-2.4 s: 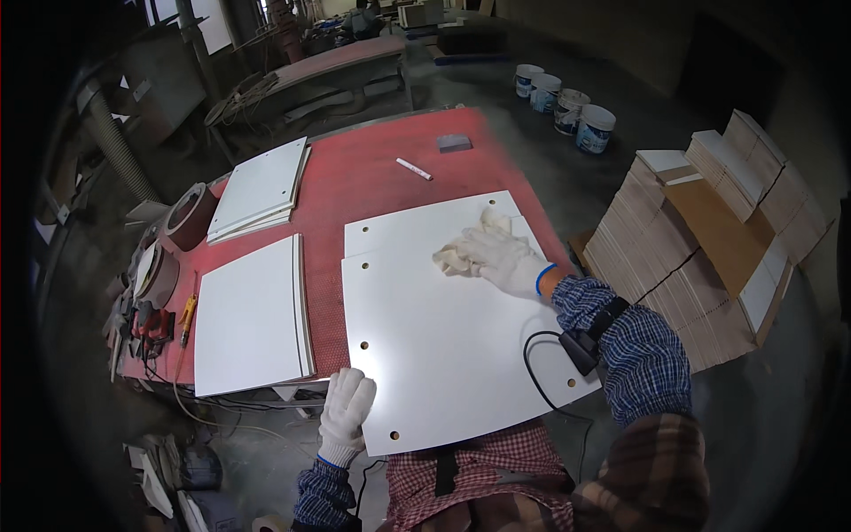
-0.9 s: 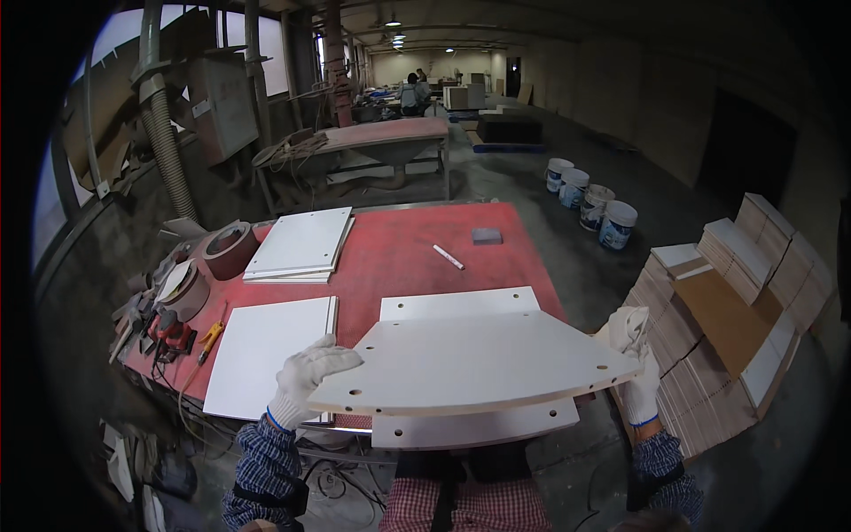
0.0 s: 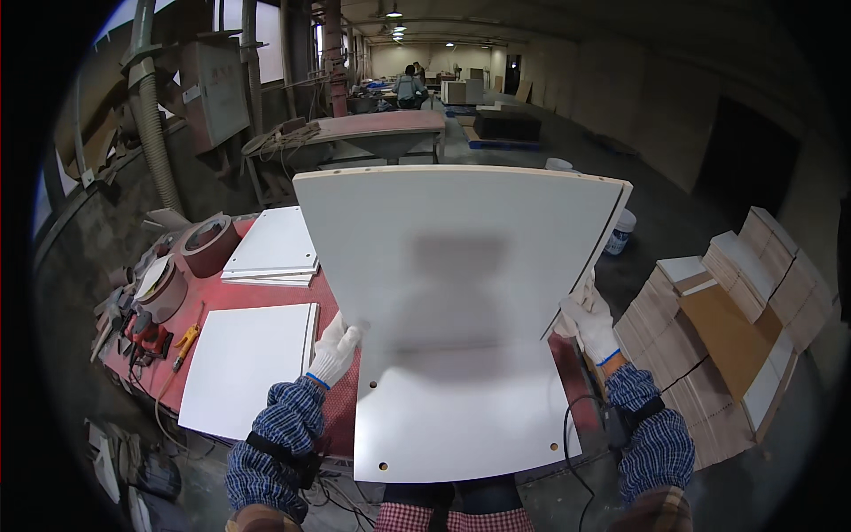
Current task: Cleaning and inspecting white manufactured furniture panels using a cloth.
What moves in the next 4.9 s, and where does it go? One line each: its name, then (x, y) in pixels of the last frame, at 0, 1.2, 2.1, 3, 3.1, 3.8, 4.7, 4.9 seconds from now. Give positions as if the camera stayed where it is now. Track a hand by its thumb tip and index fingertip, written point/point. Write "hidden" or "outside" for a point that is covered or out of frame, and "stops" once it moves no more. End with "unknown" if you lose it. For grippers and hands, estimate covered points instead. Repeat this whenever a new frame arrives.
cream wiping cloth: (574, 303) (489, 411) (346, 393) (396, 450) (385, 449) (515, 456) (381, 385) (377, 469)
white drilled furniture panel: (459, 259) (457, 402) (430, 402) (466, 407) (472, 402) (464, 405) (466, 401) (464, 396)
left hand: (362, 322)/(365, 311) (357, 430)/(338, 411) (335, 466)/(351, 443) (363, 477)/(399, 470) (368, 475)/(394, 466) (417, 480)/(429, 473) (429, 490)/(437, 480) (416, 509)/(423, 495)
right hand: (568, 305)/(569, 293) (508, 443)/(508, 410) (359, 417)/(337, 394) (405, 471)/(397, 441) (391, 476)/(378, 448) (527, 468)/(527, 435) (376, 415)/(367, 380) (377, 500)/(353, 467)

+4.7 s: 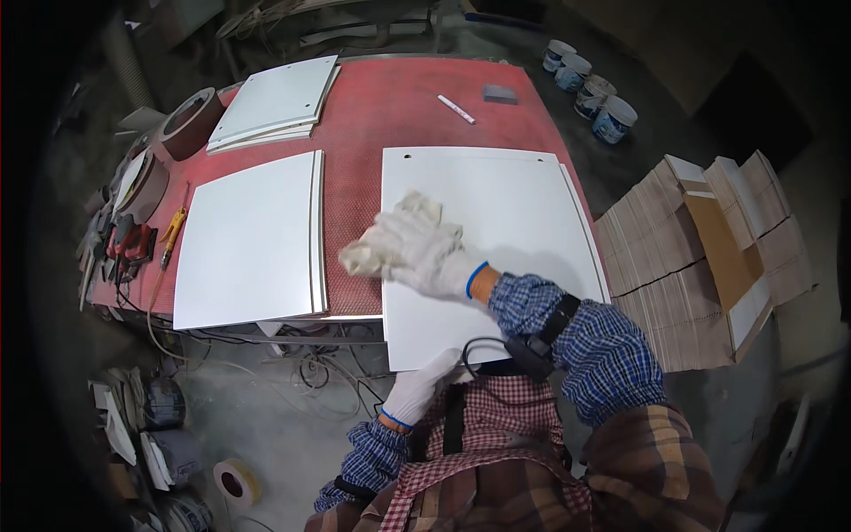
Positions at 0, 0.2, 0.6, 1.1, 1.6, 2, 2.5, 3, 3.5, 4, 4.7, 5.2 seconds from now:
cream wiping cloth: (392, 239) (397, 337) (554, 252) (439, 165) (456, 341) (603, 320) (625, 349) (614, 352) (614, 352) (622, 348) (617, 341) (615, 321)
white drilled furniture panel: (485, 253) (479, 248) (484, 250) (473, 255) (483, 253) (472, 250) (390, 258) (240, 248) stops
left hand: (450, 357)/(455, 346) (433, 382)/(438, 365) (440, 364)/(449, 354) (449, 369)/(461, 364) (443, 386)/(445, 363) (470, 333)/(478, 327) (338, 325)/(348, 319) (199, 330)/(198, 319) (198, 306)/(202, 299) (217, 377)/(231, 362) outside outside
right hand: (388, 275)/(376, 235) (399, 375)/(372, 339) (550, 274)/(554, 242) (426, 181)/(428, 156) (450, 377)/(440, 347) (607, 327)/(608, 316) (636, 345)/(630, 335) (626, 348)/(621, 339) (625, 349)/(619, 343) (630, 344)/(624, 336) (629, 344)/(624, 334) (627, 326)/(622, 317)

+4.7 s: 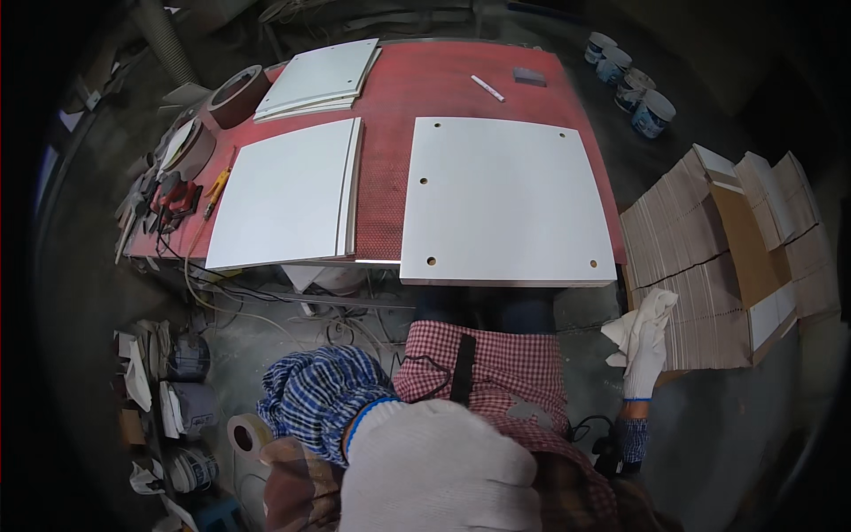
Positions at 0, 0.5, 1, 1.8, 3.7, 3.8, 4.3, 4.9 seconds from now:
cream wiping cloth: (638, 323) (637, 299) (554, 226) (467, 132) (580, 189) (567, 153) (412, 154) (582, 213)
left hand: outside outside/(494, 520) unknown
right hand: (649, 326)/(646, 318) (648, 305)/(644, 296) (577, 255)/(578, 220) (471, 144)/(476, 119) (581, 209)/(590, 187) (560, 163)/(571, 146) (411, 171)/(407, 145) (569, 233)/(574, 210)

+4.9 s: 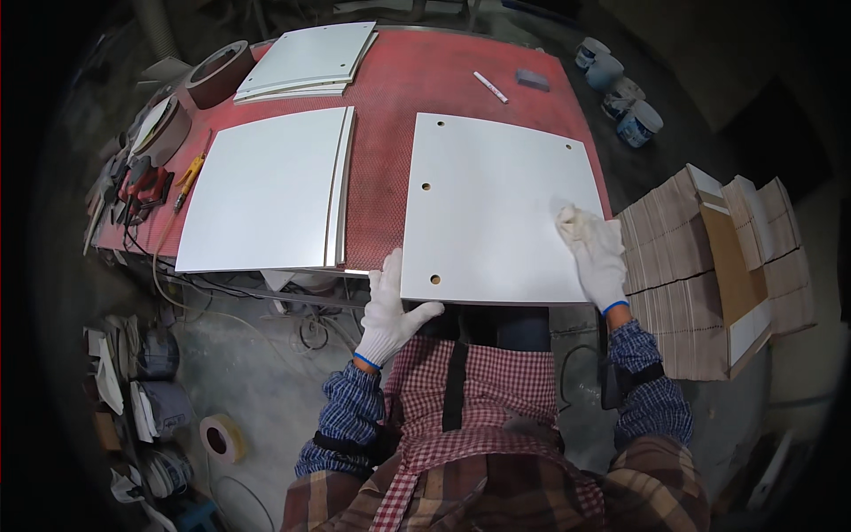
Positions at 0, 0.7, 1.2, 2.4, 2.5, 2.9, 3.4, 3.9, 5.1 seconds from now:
cream wiping cloth: (582, 229) (533, 267) (567, 150) (591, 277) (602, 307) (622, 317) (664, 195) (643, 182) (556, 197)
white drilled furniture panel: (503, 206) (503, 206) (503, 206) (519, 240) (516, 265) (535, 295) (584, 132) (546, 134) (510, 229)
left hand: (442, 311)/(395, 247) (422, 293)/(391, 246) (425, 302)/(399, 260) (422, 343)/(377, 281) (415, 366)/(377, 308) (401, 325)/(412, 303) (356, 105)/(353, 111) (410, 172)/(409, 174) (384, 309)/(377, 306)
right hand: (568, 248)/(573, 225) (530, 287)/(535, 254) (551, 156)/(562, 141) (595, 296)/(610, 270) (605, 322)/(613, 297) (626, 331)/(615, 322) (664, 196)/(657, 191) (639, 184)/(636, 177) (558, 217)/(565, 188)

